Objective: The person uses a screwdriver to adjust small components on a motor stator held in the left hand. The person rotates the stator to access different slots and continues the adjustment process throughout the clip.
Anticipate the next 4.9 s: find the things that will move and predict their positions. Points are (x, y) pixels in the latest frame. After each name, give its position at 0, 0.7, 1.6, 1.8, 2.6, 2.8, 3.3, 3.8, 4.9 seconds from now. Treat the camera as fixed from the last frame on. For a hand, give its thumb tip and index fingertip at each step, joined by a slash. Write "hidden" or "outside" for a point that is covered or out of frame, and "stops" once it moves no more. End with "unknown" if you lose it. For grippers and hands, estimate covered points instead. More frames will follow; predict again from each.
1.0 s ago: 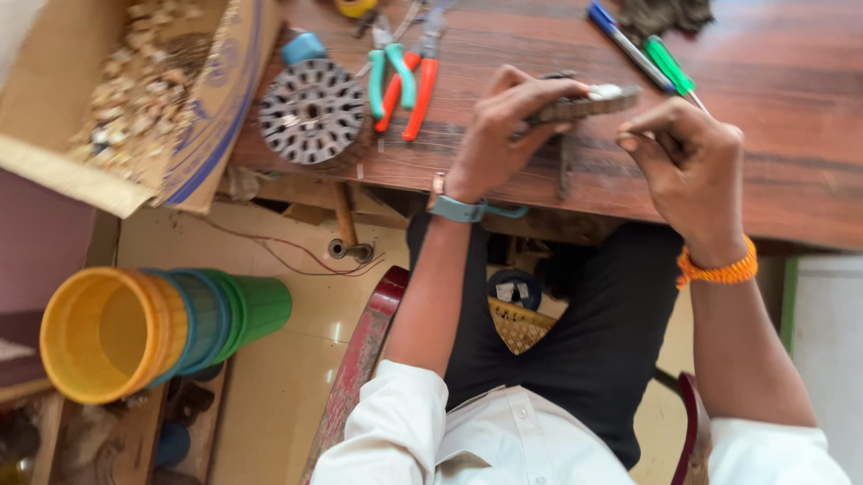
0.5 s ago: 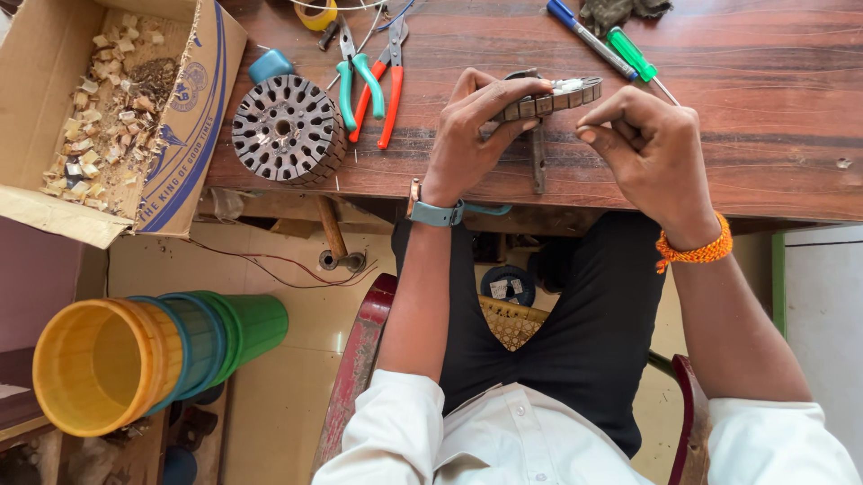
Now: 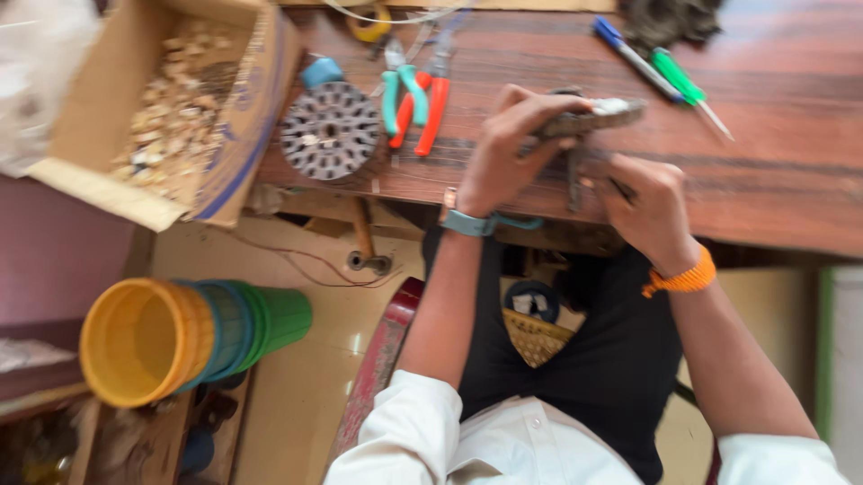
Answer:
green-handled screwdriver: (690, 92) (690, 92) (690, 92) (690, 92) (690, 92) (690, 92) (690, 92) (690, 92) (704, 162)
left hand: (573, 146)/(583, 100) (591, 131)/(591, 90) (589, 130)/(594, 78) (591, 133)/(588, 53) (589, 131)/(583, 94) (590, 140)/(584, 73) (590, 133)/(585, 95) (593, 143)/(587, 71) (593, 137)/(594, 94)
right hand: (596, 179)/(591, 170) (593, 181)/(593, 169) (605, 150)/(611, 149) (607, 146)/(613, 147) (613, 150)/(621, 154) (614, 151)/(621, 156) (613, 146)/(619, 153) (618, 140)/(621, 151) (734, 164)/(761, 134)

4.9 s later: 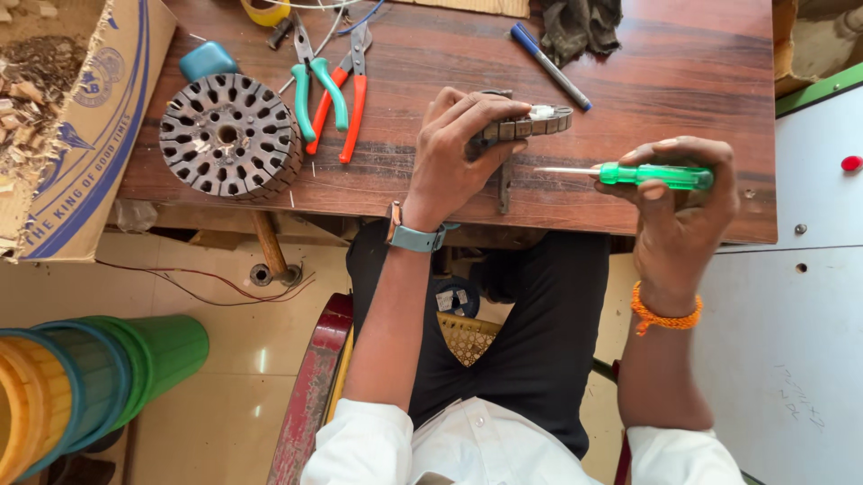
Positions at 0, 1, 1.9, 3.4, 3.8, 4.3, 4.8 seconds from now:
slotted motor stator on a shaft with white insulation: (519, 127) (526, 123) (529, 123) (529, 124) (529, 125) (526, 124) (516, 98)
green-handled screwdriver: (626, 174) (723, 130) (604, 147) (583, 157) (576, 170) (644, 151) (695, 120)
left hand: (522, 147)/(525, 106) (526, 150)/(533, 103) (528, 149)/(536, 100) (530, 141)/(534, 100) (532, 140)/(535, 101) (531, 146)/(533, 88) (517, 156)/(525, 69)
right hand: (656, 178)/(669, 149) (714, 124)/(757, 98) (568, 143)/(610, 129) (551, 144)/(577, 137) (549, 151)/(575, 149) (645, 143)/(652, 128) (687, 113)/(703, 93)

